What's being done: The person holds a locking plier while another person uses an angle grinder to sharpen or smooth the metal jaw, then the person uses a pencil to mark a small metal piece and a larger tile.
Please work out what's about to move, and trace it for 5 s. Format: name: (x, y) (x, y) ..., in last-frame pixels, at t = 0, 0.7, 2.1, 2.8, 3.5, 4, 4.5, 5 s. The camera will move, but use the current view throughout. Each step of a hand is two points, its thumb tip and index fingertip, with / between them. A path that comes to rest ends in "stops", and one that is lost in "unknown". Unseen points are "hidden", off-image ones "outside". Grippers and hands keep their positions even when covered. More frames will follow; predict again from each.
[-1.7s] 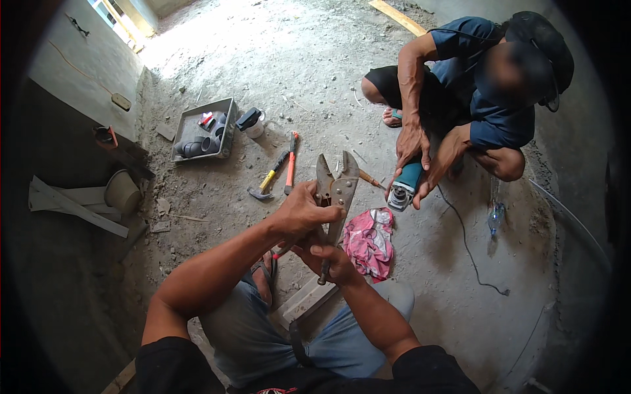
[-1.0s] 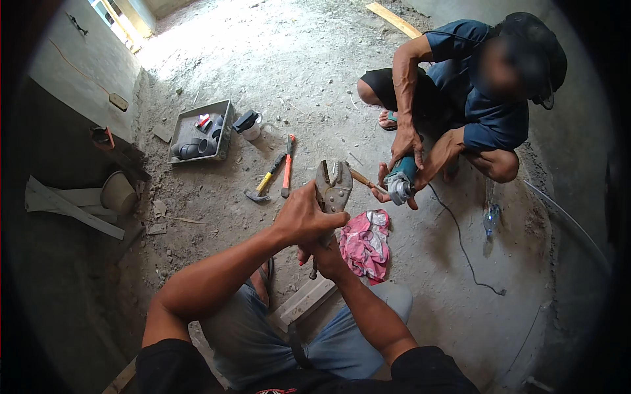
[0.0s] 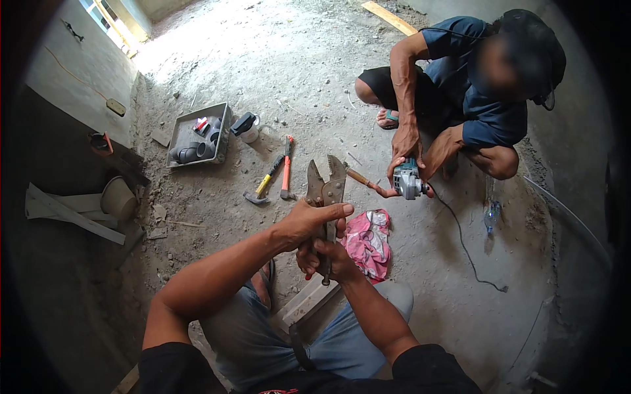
metal locking pliers: (325, 210) (325, 206) (285, 171) (287, 170) (323, 173) (305, 170) stops
left hand: (349, 209)/(342, 215) (352, 201)/(339, 212) (288, 150)/(295, 149) (296, 159)/(298, 154) (323, 206)/(326, 189) (316, 177)/(315, 189) (307, 168)/(308, 179) (311, 168)/(309, 184)
right hand: (320, 241)/(303, 254) (314, 237)/(301, 237) (323, 223)/(329, 216) (324, 223)/(326, 215) (338, 216)/(333, 210) (335, 219)/(342, 208) (342, 214)/(345, 213) (344, 210)/(344, 213)

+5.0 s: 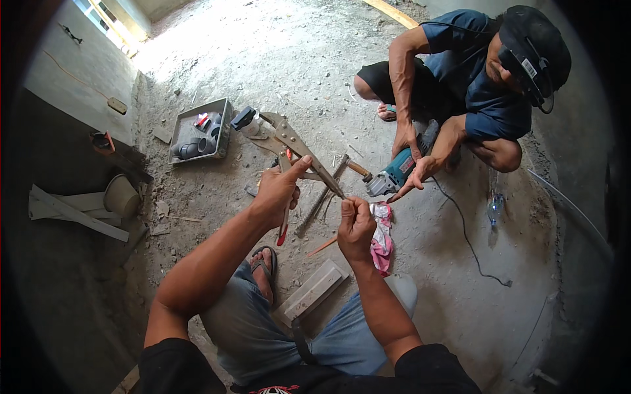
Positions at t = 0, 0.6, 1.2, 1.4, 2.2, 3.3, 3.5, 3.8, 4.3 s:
metal locking pliers: (298, 161) (294, 161) (283, 172) (284, 171) (290, 165) (292, 165) (288, 165) (318, 183) (342, 199)
left hand: (308, 159)/(306, 176) (299, 157)/(308, 162) (286, 157)/(301, 169) (284, 155)/(301, 169) (285, 149)/(308, 163) (288, 150)/(310, 169) (291, 152)/(309, 166) (326, 172)/(329, 180) (354, 198)/(345, 204)
right hand: (343, 202)/(343, 205) (341, 203)/(339, 205) (337, 197)/(337, 204) (337, 196)/(337, 204) (337, 202)/(335, 213) (337, 209)/(334, 221) (337, 209)/(330, 215) (353, 235)/(313, 212) (334, 246)/(314, 216)

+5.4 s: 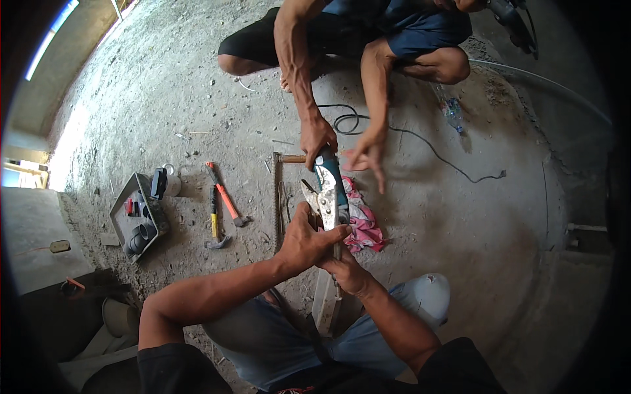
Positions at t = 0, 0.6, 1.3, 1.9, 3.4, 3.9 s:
metal locking pliers: (328, 217) (322, 240) (346, 219) (300, 251) (319, 259) (319, 259)
left hand: (345, 229)/(321, 214) (351, 240)/(314, 215) (312, 211)/(295, 184) (305, 211)/(297, 188) (284, 262)/(285, 260) outside/(335, 382)
right hand: (314, 258)/(310, 233) (315, 256)/(308, 261) (328, 239)/(309, 237) (293, 264)/(300, 264) (334, 329)/(335, 313) outside/(401, 388)

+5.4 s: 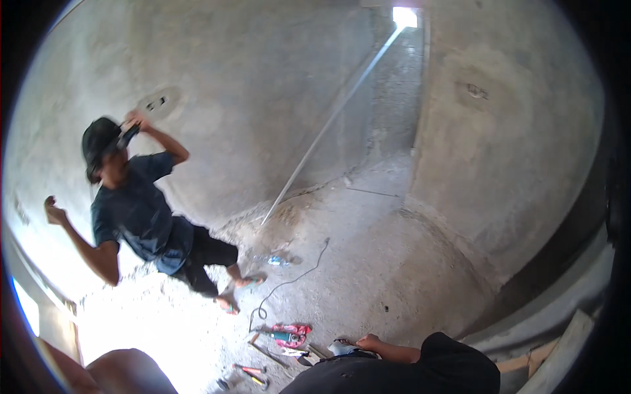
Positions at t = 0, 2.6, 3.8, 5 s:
right hand: (356, 345)/(358, 343) (365, 331)/(368, 333) (397, 280)/(398, 285) (417, 154)/(427, 152)

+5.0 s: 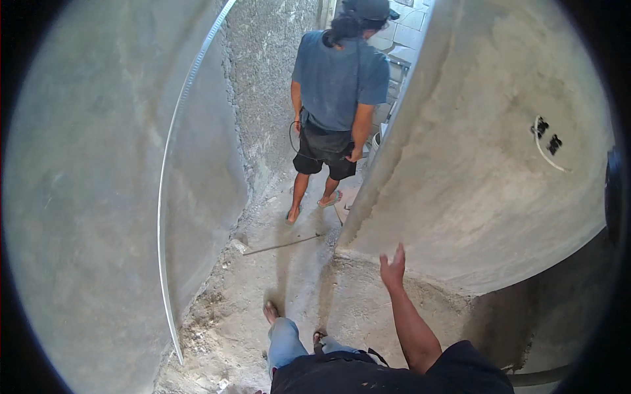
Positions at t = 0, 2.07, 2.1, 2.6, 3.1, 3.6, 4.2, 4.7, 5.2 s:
left hand: (258, 388)/(262, 389) (293, 147)/(292, 151) (295, 146)/(294, 150) (300, 146)/(299, 150) (305, 142)/(304, 146) (297, 146)/(296, 150) (294, 144)/(293, 148) (341, 137)/(343, 142) (323, 144)/(323, 148)
right hand: (384, 257)/(402, 244) (399, 115)/(424, 133) (400, 112)/(423, 129) (405, 112)/(420, 126) (407, 127)/(421, 147) unknown

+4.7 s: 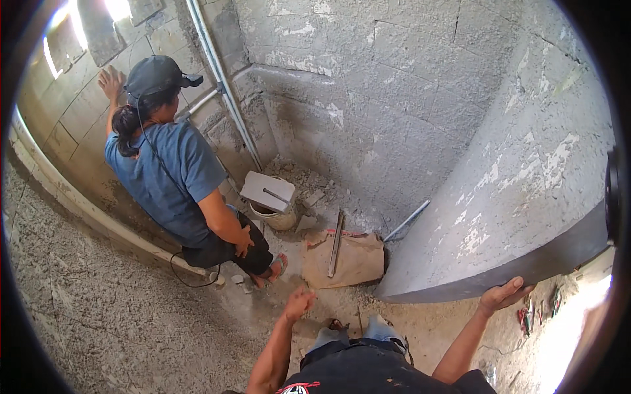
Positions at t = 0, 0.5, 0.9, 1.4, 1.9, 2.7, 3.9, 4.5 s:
left hand: (309, 295)/(303, 288) (302, 316)/(299, 312) (287, 350)/(288, 350) (284, 342)/(285, 343) (282, 349)/(282, 348) stops

